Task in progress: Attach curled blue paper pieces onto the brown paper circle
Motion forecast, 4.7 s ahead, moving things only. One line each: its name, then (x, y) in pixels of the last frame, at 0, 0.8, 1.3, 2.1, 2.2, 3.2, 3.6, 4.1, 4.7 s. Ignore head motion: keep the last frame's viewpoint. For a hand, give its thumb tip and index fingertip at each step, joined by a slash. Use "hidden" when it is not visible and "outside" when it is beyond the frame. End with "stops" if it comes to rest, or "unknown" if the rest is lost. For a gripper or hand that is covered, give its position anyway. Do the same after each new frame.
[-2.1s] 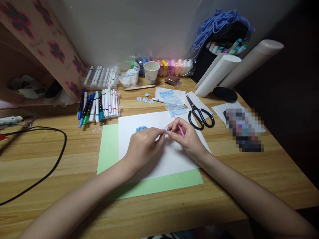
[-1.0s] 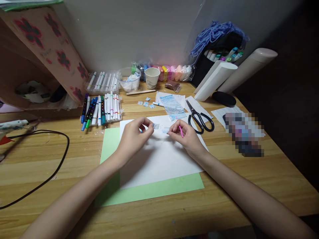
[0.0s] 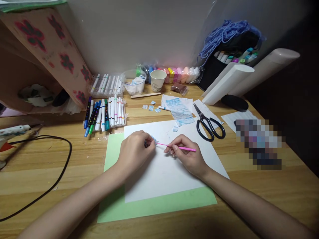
pink stick tool: (177, 147) (173, 147) (171, 141) (165, 137) (165, 137) (167, 143) (164, 147) (165, 144) (164, 139)
left hand: (153, 142)/(152, 145) (149, 139)/(148, 137) (149, 160)/(147, 135) stops
right hand: (171, 146)/(170, 148) (168, 146)/(165, 147) (167, 140)/(163, 144) (160, 136)/(164, 141) (159, 136)/(166, 142) (163, 141)/(164, 148) (159, 146)/(161, 151) (161, 141)/(162, 148) (160, 137)/(162, 144)

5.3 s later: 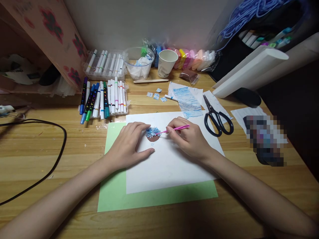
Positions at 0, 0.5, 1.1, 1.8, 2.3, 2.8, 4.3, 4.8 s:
pink stick tool: (173, 129) (172, 130) (211, 126) (186, 135) (200, 119) (177, 135) (184, 148) (172, 141)
small blue paper piece: (182, 121) (182, 121) (182, 121) (182, 121) (182, 122) (159, 140) hidden hidden
left hand: (152, 149)/(152, 128) (153, 149)/(152, 128) (145, 136)/(150, 132) (154, 141)/(160, 136) (147, 139)/(153, 128) (155, 146)/(156, 142) (155, 147)/(150, 125) (155, 146)/(150, 125)
right hand: (168, 128)/(171, 135) (168, 129)/(169, 135) (206, 121)/(198, 127) (184, 134)/(178, 135) (188, 127)/(183, 127) (163, 139)/(175, 138) (184, 148)/(168, 146) (169, 138)/(166, 144)

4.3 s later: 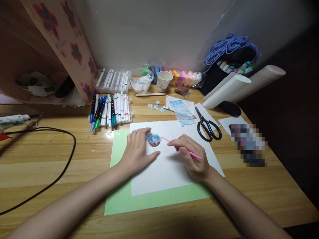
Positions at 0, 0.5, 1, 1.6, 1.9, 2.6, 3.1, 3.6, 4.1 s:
pink stick tool: (182, 149) (172, 145) (171, 141) (167, 138) (166, 135) (169, 137) (176, 142) (177, 139) (209, 121)
left hand: (158, 151)/(153, 131) (158, 150)/(153, 132) (158, 151)/(153, 132) (157, 151)/(153, 133) (158, 151)/(153, 133) (157, 151)/(154, 133) (156, 150)/(153, 133) (157, 151)/(152, 133) (141, 129)/(144, 126)
right hand: (182, 149)/(170, 148) (170, 142)/(167, 148) (166, 140)/(164, 145) (162, 139)/(161, 143) (158, 138)/(162, 141) (165, 139)/(160, 144) (174, 141)/(168, 147) (176, 138)/(169, 143) (208, 117)/(195, 119)

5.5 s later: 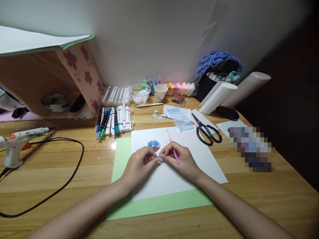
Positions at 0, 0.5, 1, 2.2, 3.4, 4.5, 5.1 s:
pink stick tool: (173, 147) (170, 142) (181, 147) (175, 149) (171, 144) (172, 146) (175, 142)
small blue paper piece: (160, 159) (159, 147) (160, 146) (160, 146) hidden hidden hidden
right hand: (162, 156)/(166, 156) (162, 147)/(162, 150) (179, 144)/(176, 146) (172, 149)/(168, 152) (169, 143)/(167, 147) (176, 146)/(170, 148) (175, 144)/(172, 145)

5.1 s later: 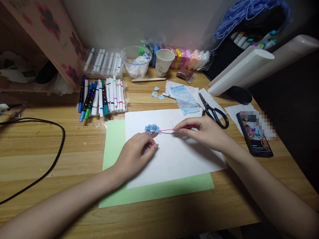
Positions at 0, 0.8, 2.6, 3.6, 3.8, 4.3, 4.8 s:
pink stick tool: (178, 128) (174, 97) (169, 88) (169, 91) (173, 89) (181, 104) (184, 119)
small blue paper piece: (161, 97) (161, 97) (159, 96) (159, 96) (158, 96) (168, 109) (159, 137)
small blue striped paper piece: hidden hidden hidden hidden (153, 95) (150, 99) (148, 102)
right hand: (179, 130)/(174, 131) (171, 102)/(167, 99) (162, 93)/(165, 99) (160, 96)/(160, 99) (164, 93)/(164, 97) (174, 108)/(180, 114) (183, 115)/(170, 120)

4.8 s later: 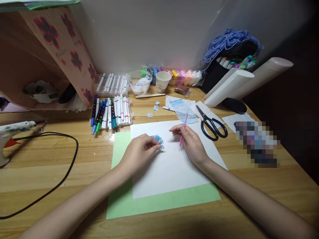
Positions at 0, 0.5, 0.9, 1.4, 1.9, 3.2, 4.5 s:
pink stick tool: (183, 130) (182, 141) (186, 138) (179, 139) (190, 134) (182, 150) (181, 145)
left hand: (159, 145)/(159, 148) (161, 146)/(162, 147) (160, 145)/(161, 147) (160, 144)/(161, 145) (160, 145)/(161, 146) (159, 140)/(161, 140) (148, 146)/(151, 137)
right hand: (182, 126)/(171, 131) (178, 141)/(173, 145) (180, 138)/(176, 141) (173, 140)/(170, 144) (184, 135)/(178, 143) (176, 152)/(174, 150) (174, 145)/(171, 146)

